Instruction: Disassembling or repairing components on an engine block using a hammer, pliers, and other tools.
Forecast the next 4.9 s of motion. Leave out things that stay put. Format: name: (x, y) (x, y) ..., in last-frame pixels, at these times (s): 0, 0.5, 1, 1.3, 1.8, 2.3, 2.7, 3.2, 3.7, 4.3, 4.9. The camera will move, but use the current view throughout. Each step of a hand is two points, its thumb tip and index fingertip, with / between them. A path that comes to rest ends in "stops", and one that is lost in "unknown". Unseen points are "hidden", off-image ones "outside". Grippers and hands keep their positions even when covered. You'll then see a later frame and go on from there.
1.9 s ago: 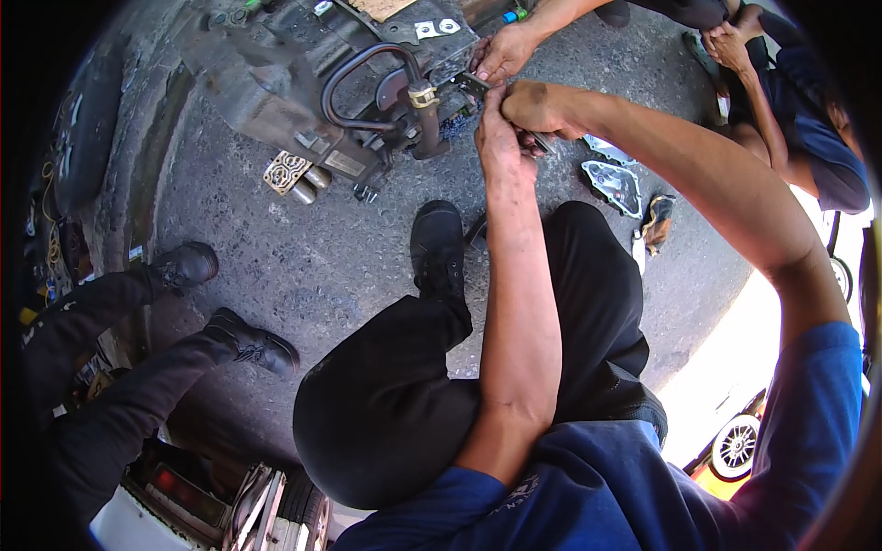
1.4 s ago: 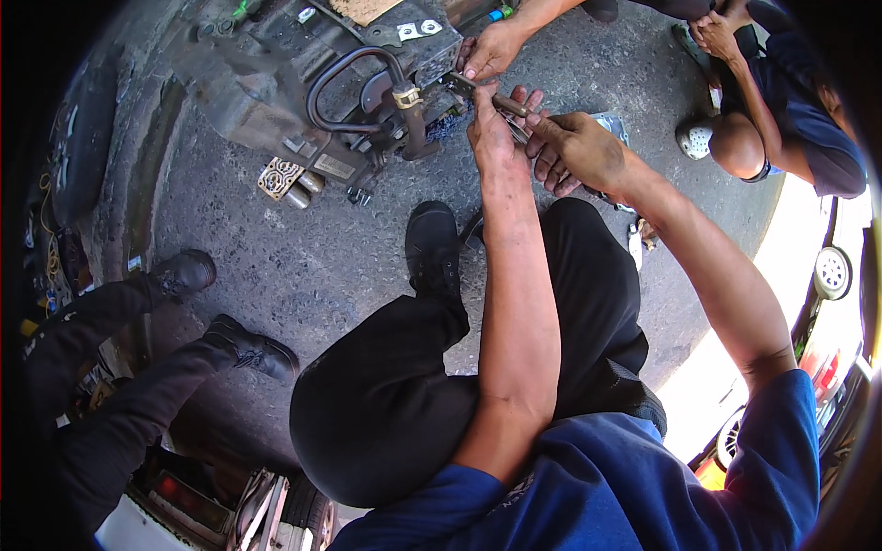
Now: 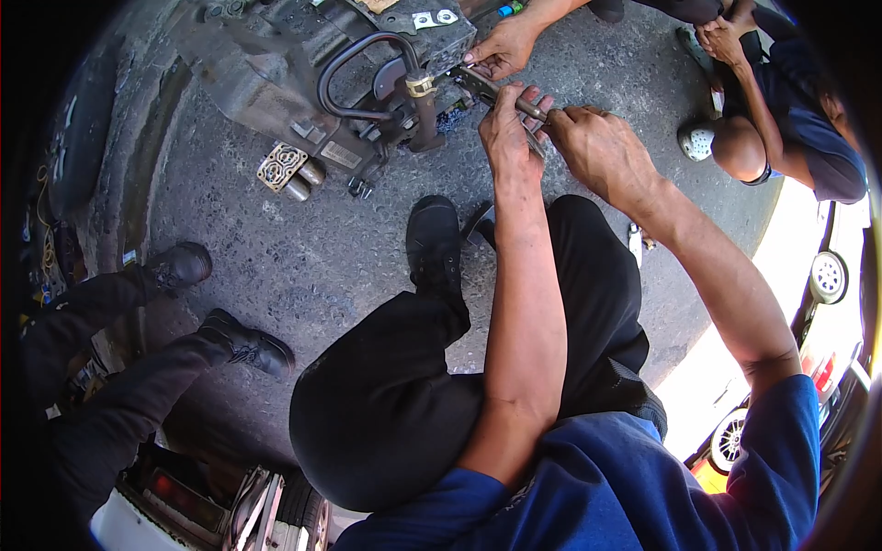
metal locking pliers: (496, 96) (495, 96) (486, 92) (486, 92) (487, 93) (481, 84) (482, 79) (495, 90) (493, 83) stops
left hand: (511, 83)/(519, 83) (513, 88)/(516, 86) (504, 83)/(521, 89) (510, 89)/(527, 102) (504, 84)/(520, 92) (480, 85)/(505, 81) (484, 83)/(510, 80) (509, 71)/(509, 85) (510, 65)/(507, 76) (519, 68)/(515, 88) (518, 62)/(515, 82)
right hand: (568, 136)/(566, 119) (541, 123)/(558, 150) (505, 107)/(515, 130) (505, 121)/(512, 139) (508, 120)/(520, 136) (492, 111)/(504, 106) (496, 107)/(510, 112) (521, 217)/(512, 207) (491, 256)/(483, 237) (496, 260)/(488, 240) (499, 255)/(491, 236)

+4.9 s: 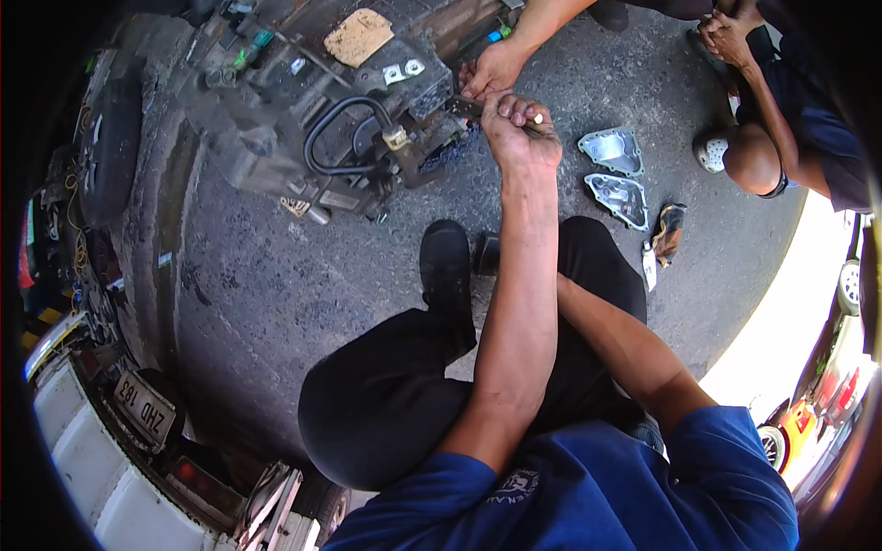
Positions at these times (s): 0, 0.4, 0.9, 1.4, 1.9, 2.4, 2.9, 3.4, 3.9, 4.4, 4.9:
metal locking pliers: (488, 114) (495, 126) (498, 130) (501, 129) (493, 126) (497, 120) (496, 110) (501, 107) (499, 112) stops
small sledgehammer with black handle: (489, 255) (494, 261) (488, 258) (531, 248) stops
left hand: (506, 92)/(503, 114) (511, 96)/(508, 119) (514, 107)/(513, 122) (497, 120)/(526, 128) (517, 149)/(522, 138) (532, 166)/(537, 165) (532, 138)/(541, 142) (534, 141)/(542, 146) (533, 146)/(539, 152) stops
right hand: (506, 277)/(500, 257) (503, 286)/(496, 266) (498, 288)/(491, 269) (526, 213)/(527, 216) (503, 142)/(506, 142) (525, 127)/(529, 130) (515, 118)/(507, 121) (520, 125)/(517, 129) (517, 130)/(513, 133) stops

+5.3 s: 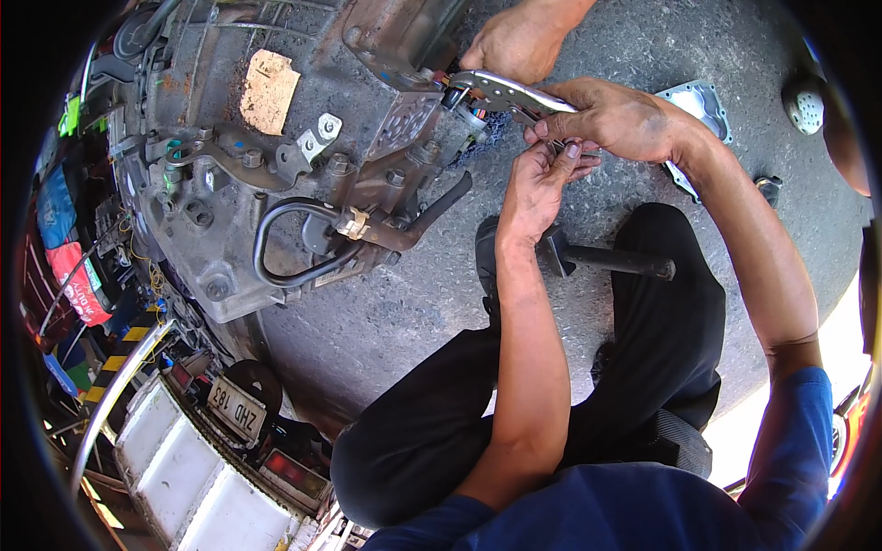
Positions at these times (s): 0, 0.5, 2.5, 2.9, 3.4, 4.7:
metal locking pliers: (520, 101) (520, 96) (517, 104) (508, 127) (498, 129) (489, 117)
left hand: (578, 141)/(588, 141) (577, 141)/(590, 136) (573, 151)/(597, 146) (519, 166)/(589, 149) (526, 168)/(587, 146) (493, 123)/(518, 112)
right hand: (542, 131)/(548, 130) (537, 130)/(544, 126) (525, 134)/(540, 142) (514, 155)/(540, 159) (503, 155)/(531, 155) (556, 170)/(554, 156)

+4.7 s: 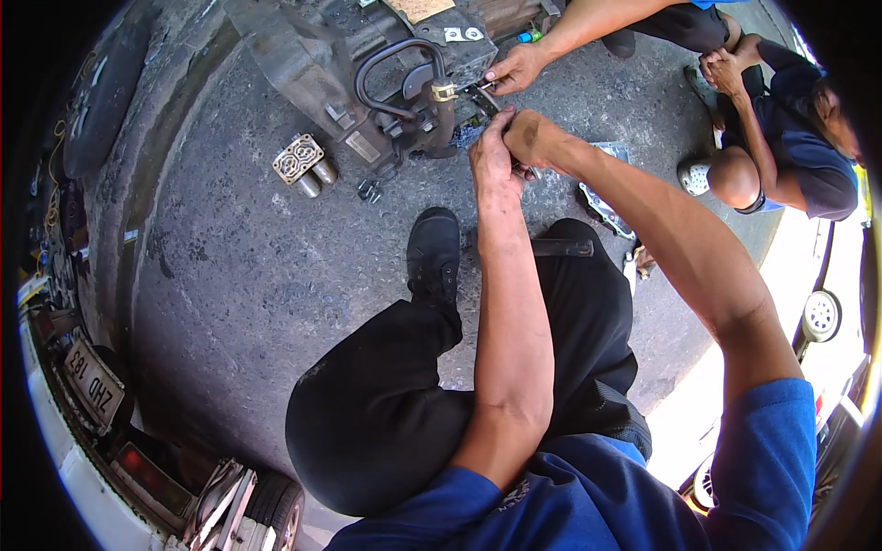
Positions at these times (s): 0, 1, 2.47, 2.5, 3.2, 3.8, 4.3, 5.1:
metal locking pliers: (493, 109) (512, 133) (495, 109) (496, 109) (504, 122) (505, 123) (507, 127) (498, 118)
small sledgehammer with black handle: (540, 248) (540, 248) (540, 248) (540, 248) (540, 248) (546, 243) (558, 247) (482, 161)
left hand: (503, 108)/(516, 111) (505, 112)/(515, 115) (509, 113)/(517, 118) (509, 112)/(517, 118) (521, 111)/(519, 122) (530, 114)/(517, 131) (514, 114)/(519, 123) (506, 127)/(529, 115)
right hand: (523, 160)/(521, 153) (542, 147)/(530, 168) (511, 153)/(514, 164) (511, 152)/(515, 163) (549, 242)/(556, 220) (537, 249)/(531, 233) (569, 264)/(583, 248) (548, 147)/(537, 132)

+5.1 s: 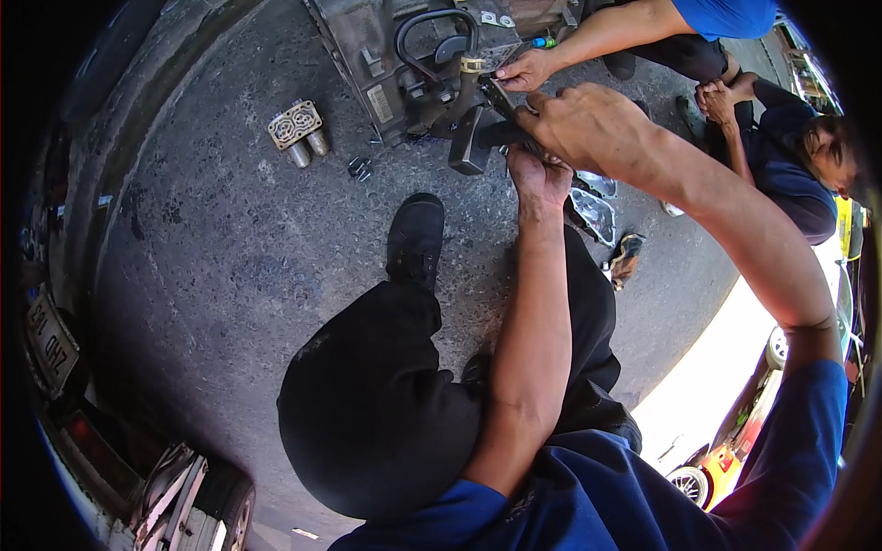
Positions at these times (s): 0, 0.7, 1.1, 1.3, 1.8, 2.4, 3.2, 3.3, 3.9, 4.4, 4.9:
metal locking pliers: (506, 107) (496, 94) (497, 88) (500, 91) (500, 88) (498, 88) (520, 111) (521, 101) (522, 95) (519, 109) (516, 100)
small sledgehammer with black handle: (496, 135) (485, 120) (493, 109) (494, 108) (496, 104) (529, 113) (669, 161) (679, 184) (611, 238) (490, 247) (484, 245)
left hand: (512, 118)/(536, 109) (530, 115)/(538, 125) (532, 114)/(541, 126) (531, 115)/(542, 128) (537, 116)/(543, 130) (544, 115)/(546, 129) (560, 104)/(554, 109) (557, 96)/(552, 101) (553, 87)/(547, 97) (555, 103)/(545, 111) (548, 102)/(537, 115)
right hand: (557, 134)/(548, 120) (545, 107)/(527, 97) (548, 113)/(525, 96) (555, 120)/(525, 98) (553, 116)/(538, 101) (596, 143)/(574, 116) (674, 236)/(677, 188) (680, 249)/(679, 214) (618, 280)/(617, 255) (502, 283)/(502, 267) (510, 292)/(513, 274)

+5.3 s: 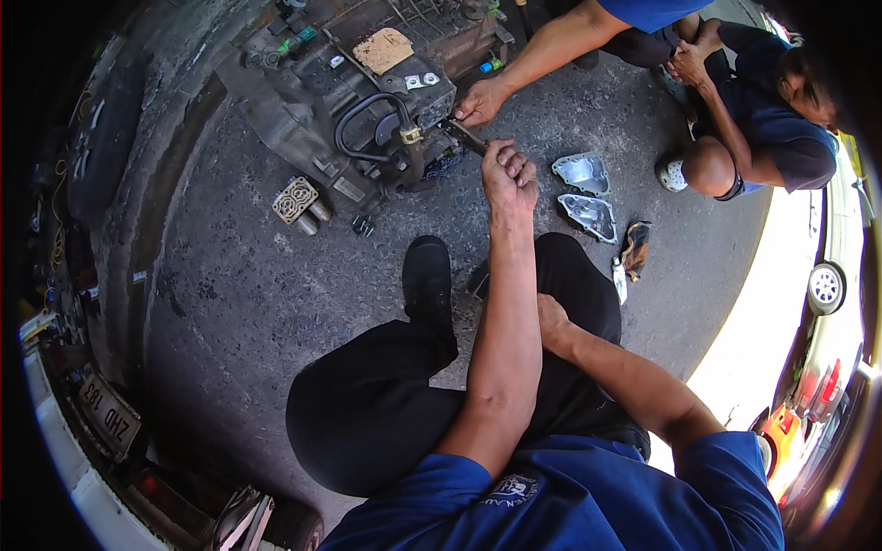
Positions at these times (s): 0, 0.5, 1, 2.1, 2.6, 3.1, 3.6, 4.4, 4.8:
left hand: (505, 132)/(499, 143) (502, 123)/(492, 142) (505, 131)/(495, 149) (496, 128)/(488, 146) (499, 131)/(488, 153) (495, 129)/(484, 150) (500, 128)/(490, 151) (490, 147)/(480, 168) (503, 141)/(496, 162)
right hand: (517, 318)/(518, 299) (527, 322)/(525, 306) (527, 323)/(528, 305) (522, 317)/(527, 303) (523, 312)/(530, 300) (528, 317)/(516, 295) (524, 326)/(515, 302) (511, 322)/(499, 291) (511, 316)/(501, 302)

